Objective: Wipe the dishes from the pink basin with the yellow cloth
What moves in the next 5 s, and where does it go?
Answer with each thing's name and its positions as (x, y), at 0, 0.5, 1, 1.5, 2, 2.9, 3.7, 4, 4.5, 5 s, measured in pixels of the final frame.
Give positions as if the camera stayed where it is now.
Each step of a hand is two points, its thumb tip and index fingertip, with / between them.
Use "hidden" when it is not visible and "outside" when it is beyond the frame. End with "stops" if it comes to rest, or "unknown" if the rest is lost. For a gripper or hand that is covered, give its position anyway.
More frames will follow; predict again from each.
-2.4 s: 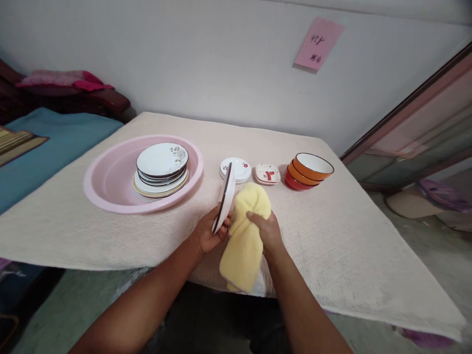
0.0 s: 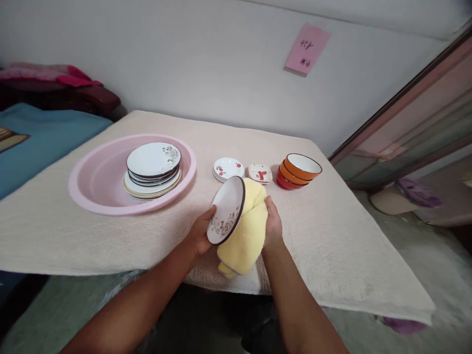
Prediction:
white floral plate with dark rim: (226, 210) (207, 192) (212, 191) (225, 202) (221, 211) (64, 151) (204, 194) (202, 196) (203, 195) (206, 197)
yellow cloth: (246, 233) (232, 226) (253, 223) (265, 224) (252, 240) (230, 221) (248, 218) (251, 223) (255, 227) (264, 227)
left hand: (218, 209)/(231, 211) (202, 200)/(206, 199) (198, 194)/(204, 189) (213, 208)/(212, 197) (201, 212)/(204, 200) (44, 158)/(42, 149) (192, 198)/(187, 188) (191, 200)/(185, 189) (191, 200)/(185, 188) (195, 202)/(189, 189)
right hand: (266, 196)/(243, 195) (261, 200)/(241, 199) (262, 212)/(259, 204) (272, 211)/(270, 204) (249, 208)/(248, 198) (232, 207)/(233, 202) (261, 209)/(259, 201) (267, 215)/(263, 211) (270, 220)/(268, 217) (256, 232)/(259, 232)

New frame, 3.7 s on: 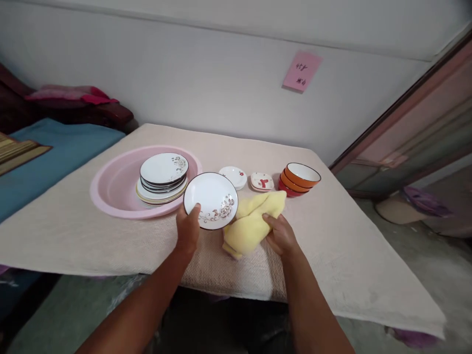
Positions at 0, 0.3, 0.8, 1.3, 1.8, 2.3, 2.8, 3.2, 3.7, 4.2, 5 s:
white floral plate with dark rim: (211, 201) (210, 202) (210, 202) (213, 204) (213, 204) (212, 202) (214, 207) (210, 204) (207, 205) (213, 219) (220, 226)
yellow cloth: (252, 223) (255, 229) (259, 233) (268, 233) (269, 234) (265, 235) (268, 238) (275, 240) (286, 188) (258, 229) (277, 235)
left hand: (201, 204)/(196, 195) (199, 205)/(194, 196) (200, 206)/(193, 195) (203, 207)/(197, 196) (203, 208)/(197, 197) (203, 207)/(197, 196) (206, 210)/(200, 199) (201, 208)/(195, 197) (198, 208)/(193, 197) (205, 221)/(202, 212) (212, 226)/(211, 221)
right hand: (264, 215)/(262, 207) (270, 221)/(266, 217) (273, 226)/(271, 223) (260, 237)/(263, 238) (262, 241)/(264, 242) (274, 236)/(272, 239) (277, 222)/(281, 231) (293, 212)/(281, 214) (282, 219)/(278, 209) (278, 248)/(273, 245) (285, 223)/(284, 214)

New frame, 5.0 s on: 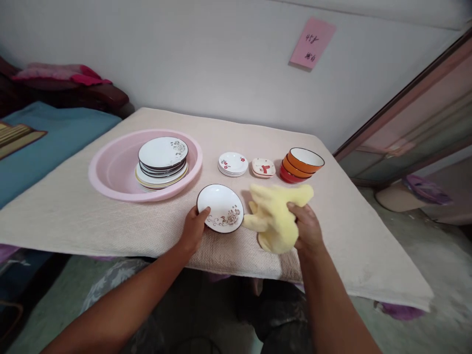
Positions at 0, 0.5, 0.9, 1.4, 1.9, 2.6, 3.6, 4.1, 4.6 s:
white floral plate with dark rim: (220, 208) (222, 217) (229, 211) (210, 198) (234, 208) hidden (256, 239) (244, 230) (225, 204)
yellow cloth: (277, 216) (248, 207) (248, 219) (236, 206) (265, 204) (234, 209) (236, 197) (236, 192) (236, 192)
left hand: (212, 208)/(210, 204) (231, 223)/(228, 215) (232, 224)/(229, 213) (223, 217)/(221, 203) (222, 220)/(223, 204) (229, 227)/(229, 215) (232, 214)/(241, 216) (224, 208)/(226, 209) (204, 192)/(204, 200)
right hand: (285, 204)/(284, 196) (229, 208)/(223, 194) (246, 200)/(244, 200) (241, 225)/(230, 225) (271, 204)/(270, 197) (232, 225)/(222, 225) unknown

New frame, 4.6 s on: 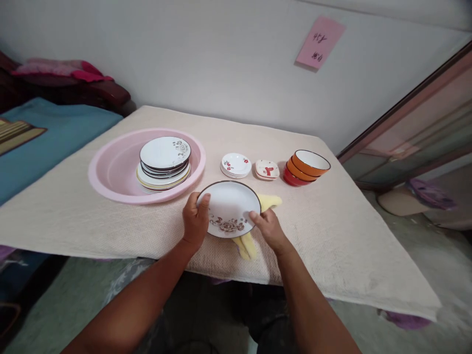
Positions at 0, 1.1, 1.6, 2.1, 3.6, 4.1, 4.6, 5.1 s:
white floral plate with dark rim: (229, 208) (238, 197) (249, 226) (231, 208) (246, 209) (289, 203) (312, 209) (311, 210)
yellow cloth: (254, 224) (254, 224) hidden hidden (268, 241) (268, 241) (268, 241) (259, 239)
left hand: (208, 196)/(207, 203) (224, 205)/(224, 211) (231, 222)/(234, 219) (214, 209)/(225, 206) (235, 210)/(233, 209) (230, 200)/(234, 207) (228, 205)/(225, 206) (230, 216)/(223, 218)
right hand: (247, 212)/(242, 207) (263, 207)/(248, 199) unknown

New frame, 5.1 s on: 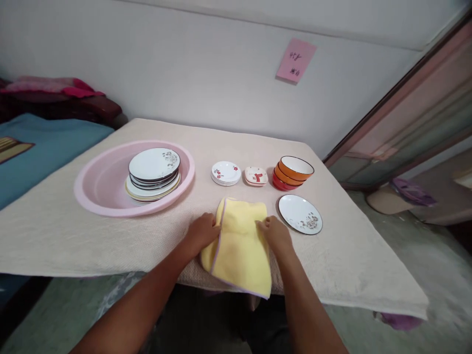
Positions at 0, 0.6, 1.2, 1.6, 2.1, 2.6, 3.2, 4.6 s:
yellow cloth: (238, 246) (222, 224) (196, 221) (181, 218) (184, 222) (192, 224) (193, 219) (204, 205)
left hand: (220, 225)/(214, 227) (215, 209)/(215, 208) (208, 202)/(209, 200) (210, 202)/(209, 203) (202, 200)/(206, 206) (204, 202)/(208, 204) (199, 199)/(202, 194) (205, 201)/(204, 191)
right hand: (259, 222)/(263, 227) (263, 203)/(265, 204) (238, 203)/(237, 203) (233, 200)/(228, 207) (210, 213)/(213, 221) (223, 209)/(221, 212) (235, 208)/(234, 209) (256, 197)/(255, 199)

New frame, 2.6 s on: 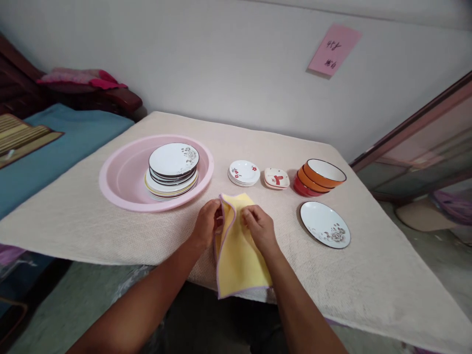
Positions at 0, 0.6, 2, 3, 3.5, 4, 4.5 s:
yellow cloth: (242, 247) (241, 238) (250, 221) (264, 228) (249, 228) stops
left hand: (225, 204)/(228, 205) (220, 201)/(223, 195) (228, 203)/(225, 192) (240, 217)/(244, 214) (235, 209)/(234, 213) (238, 213)/(239, 213) (231, 208)/(231, 211)
right hand: (244, 212)/(240, 215) (257, 212)/(254, 213) (282, 203)/(279, 204) (284, 203)/(276, 196) (267, 209)/(269, 210) (248, 214)/(250, 217) (236, 223)/(235, 220)

